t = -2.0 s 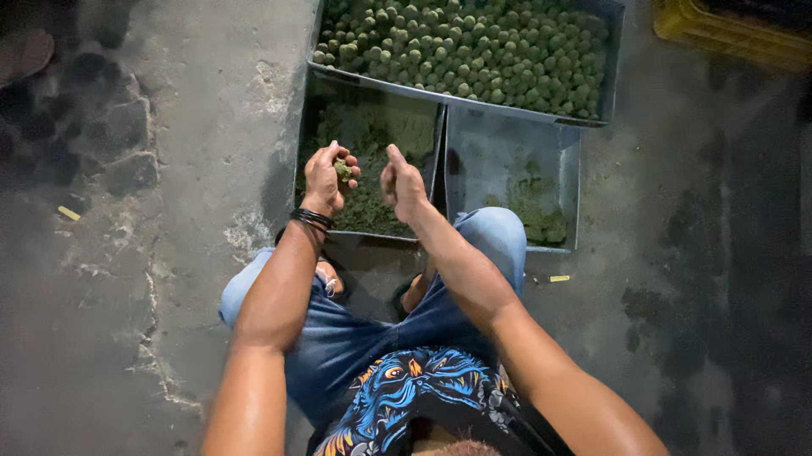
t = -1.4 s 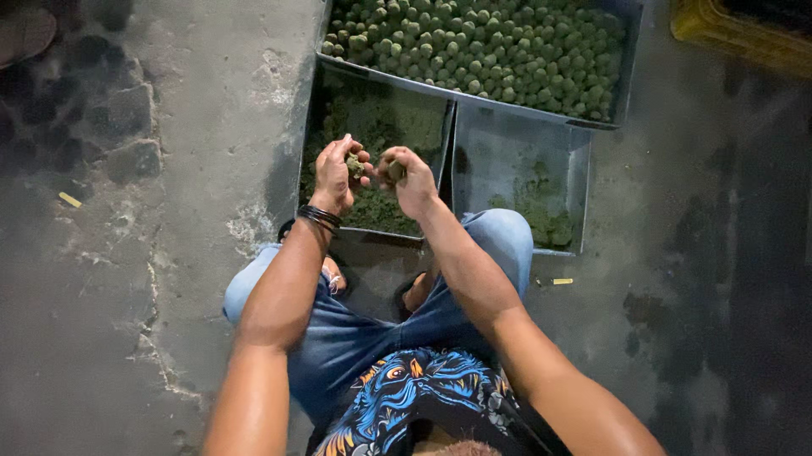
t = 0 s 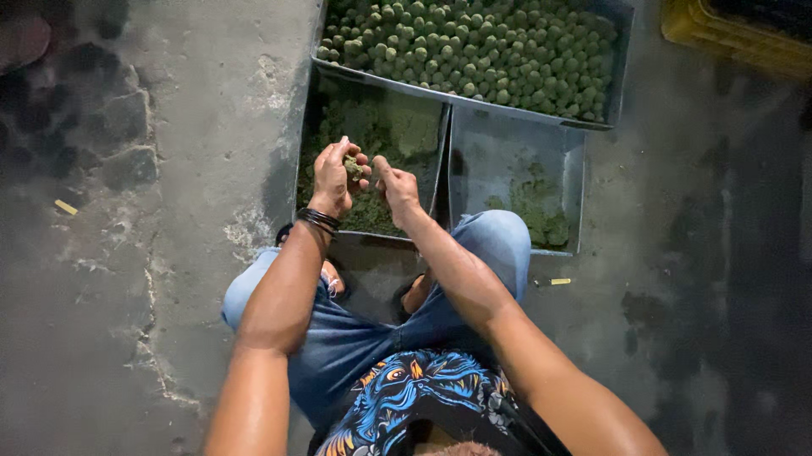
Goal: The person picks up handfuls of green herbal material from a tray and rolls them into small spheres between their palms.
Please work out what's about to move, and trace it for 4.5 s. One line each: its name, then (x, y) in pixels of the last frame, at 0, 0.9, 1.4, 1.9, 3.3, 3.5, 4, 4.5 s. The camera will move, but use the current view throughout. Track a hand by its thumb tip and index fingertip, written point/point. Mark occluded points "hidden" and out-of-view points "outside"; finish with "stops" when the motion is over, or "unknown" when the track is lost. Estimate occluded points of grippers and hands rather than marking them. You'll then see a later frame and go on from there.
small green herbal ball: (381, 185) (433, 125) hidden hidden hidden hidden hidden hidden
small green herbal lump: (351, 168) (356, 164) (359, 176) (361, 186) (349, 166) (357, 169) hidden hidden
left hand: (344, 136)/(353, 149) (346, 138)/(355, 147) (344, 154)/(355, 163) (349, 155)/(350, 167) (346, 139)/(360, 155) (351, 140)/(363, 158) (335, 131)/(345, 163) (339, 132)/(347, 163)
right hand: (379, 158)/(377, 178) (444, 120)/(437, 114) (361, 188)/(354, 167) (363, 187)/(358, 173) (409, 141)/(404, 170) (396, 147)/(389, 167) (402, 144)/(398, 170) (401, 144)/(401, 176)

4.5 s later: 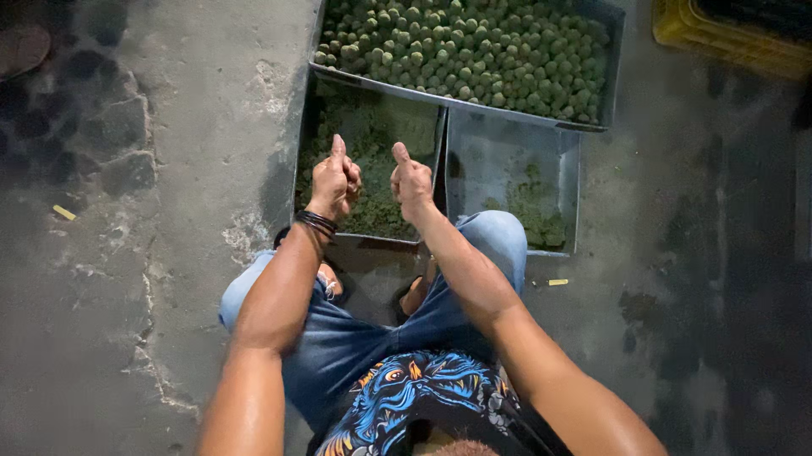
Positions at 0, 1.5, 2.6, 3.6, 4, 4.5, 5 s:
left hand: (336, 136)/(344, 166) (356, 142)/(362, 154) (335, 142)/(350, 154) (335, 134)/(347, 160) (342, 132)/(347, 165) (352, 139)/(355, 161) (338, 132)/(349, 166)
right hand: (399, 147)/(399, 178) (395, 156)/(395, 151) (398, 150)/(394, 155) (402, 150)/(395, 158) (405, 146)/(403, 173) (398, 145)/(400, 176) (396, 149)/(396, 176)

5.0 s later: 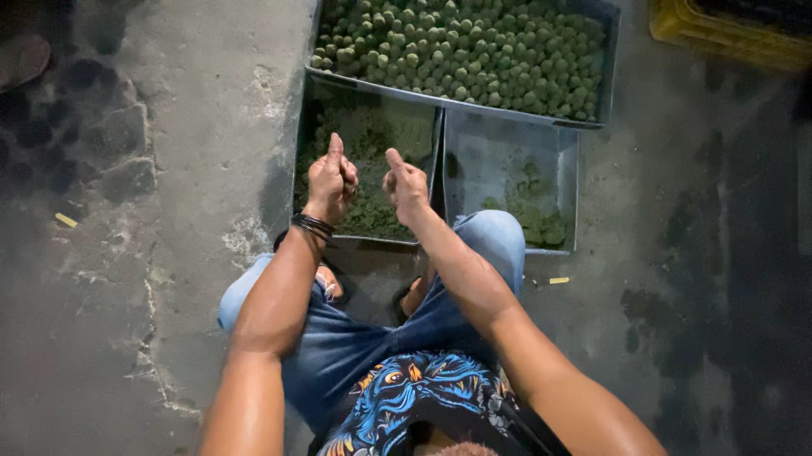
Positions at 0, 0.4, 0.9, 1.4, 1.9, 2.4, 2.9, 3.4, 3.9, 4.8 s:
small green herbal lump: hidden (347, 168) (343, 168) hidden hidden hidden hidden hidden (457, 117) hidden
small green herbal ball: hidden (396, 171) (400, 171) (393, 187) hidden hidden hidden hidden (457, 117) hidden
left hand: (333, 136)/(345, 170) (341, 142)/(353, 155) (329, 134)/(347, 160) (333, 136)/(341, 167) (336, 140)/(346, 159) (331, 138)/(340, 173) (332, 138)/(343, 175) (384, 167)/(385, 169) (371, 153)/(375, 152) (410, 221)/(399, 177)
right hand: (392, 152)/(392, 179) (401, 150)/(392, 155) (404, 150)/(395, 159) (396, 152)/(392, 176) (392, 154)/(393, 178) (386, 157)/(387, 184) (385, 162)/(383, 184) (392, 168)/(381, 176) (469, 128)/(456, 128) (417, 173)/(420, 157)

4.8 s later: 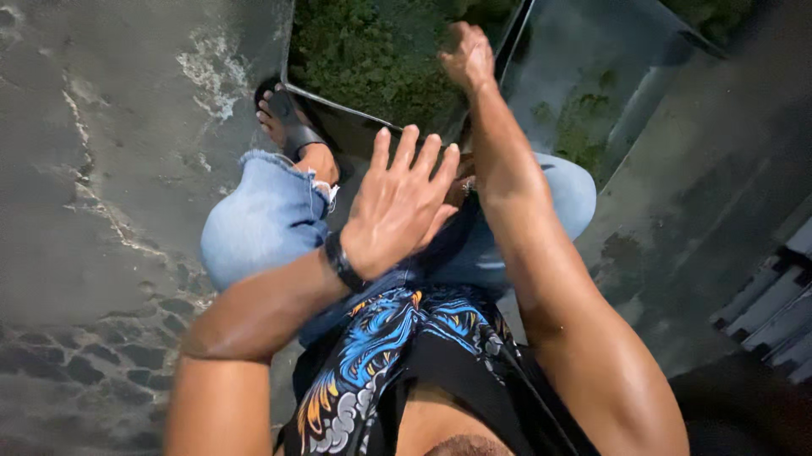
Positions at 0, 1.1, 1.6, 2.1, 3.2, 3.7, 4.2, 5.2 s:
flat slab of green herbal paste: hidden hidden hidden hidden (386, 57) (393, 55) (399, 65) (382, 78)
left hand: (448, 213)/(452, 147) (429, 208)/(430, 136) (429, 201)/(430, 133) (417, 184)/(433, 129) (331, 23)/(368, 3) (369, 66)/(396, 54) (374, 84)/(400, 69) (337, 61)/(361, 41)

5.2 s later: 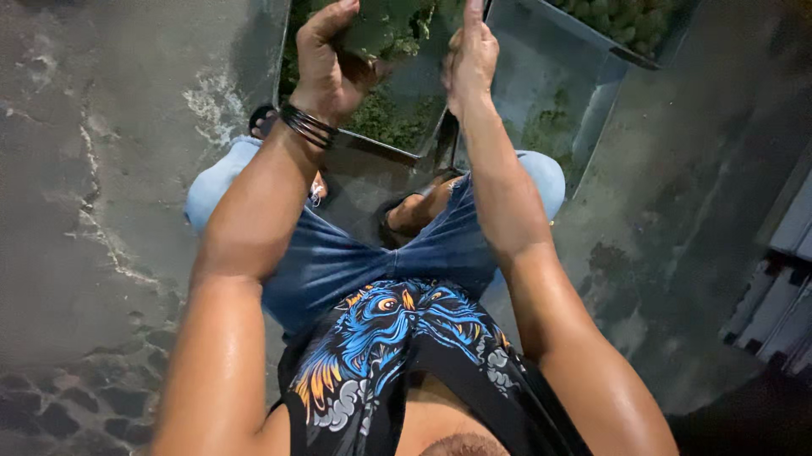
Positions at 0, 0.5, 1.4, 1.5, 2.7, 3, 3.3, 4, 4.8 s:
flat slab of green herbal paste: (381, 18) (349, 45) (363, 50) (366, 53) (377, 46) (378, 37) (376, 22) (370, 19) (365, 19)
left hand: (346, 9)/outside (323, 23)/(344, 23) (327, 20)/(357, 22) (328, 21)/(356, 22) (340, 19)/(363, 19) (346, 15)/(364, 10) (345, 16)/(364, 4) (329, 6)/outside (332, 9)/(350, 0)
right hand: (474, 11)/(460, 42) (445, 44)/(449, 59) (423, 64)/(423, 76) (422, 64)/(422, 76) (443, 48)/(435, 58) (448, 38)/(427, 48) (439, 20)/(432, 55) (454, 22)/(436, 39) (498, 2)/outside

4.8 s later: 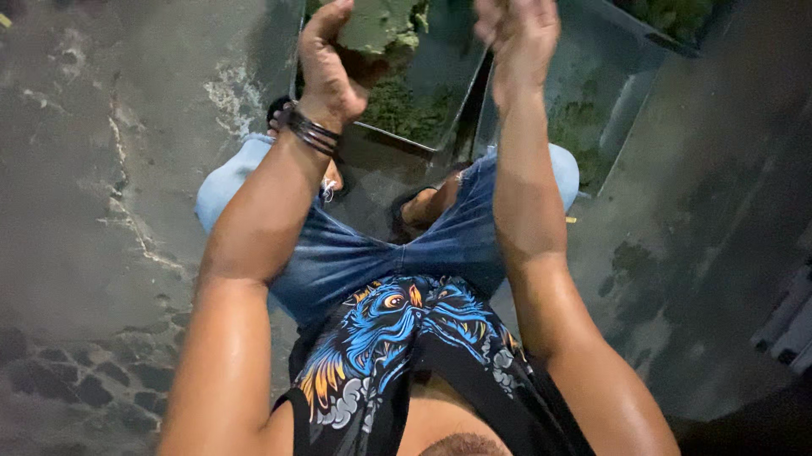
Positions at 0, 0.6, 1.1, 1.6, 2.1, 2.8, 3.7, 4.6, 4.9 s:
flat slab of green herbal paste: (376, 18) (383, 19) (374, 16) (387, 32) (377, 15) (376, 24) (363, 24) stops
small piece of green herbal paste: hidden hidden (450, 20) (448, 45) (453, 41) hidden hidden (431, 68) hidden
left hand: (341, 9)/outside (375, 39)/(384, 28) (351, 29)/(371, 19) (376, 41)/(395, 35) (352, 26)/(382, 8) (355, 29)/(383, 12) (344, 27)/(368, 13) (344, 26)/(368, 10) (343, 26)/(364, 7)
right hand: outside (414, 56)/(433, 27) (459, 28)/(465, 5) (426, 44)/(432, 27) (471, 22)/(459, 23) (453, 32)/(453, 74) (431, 36)/(437, 44) (427, 66)/(428, 50) (450, 27)/(444, 67)

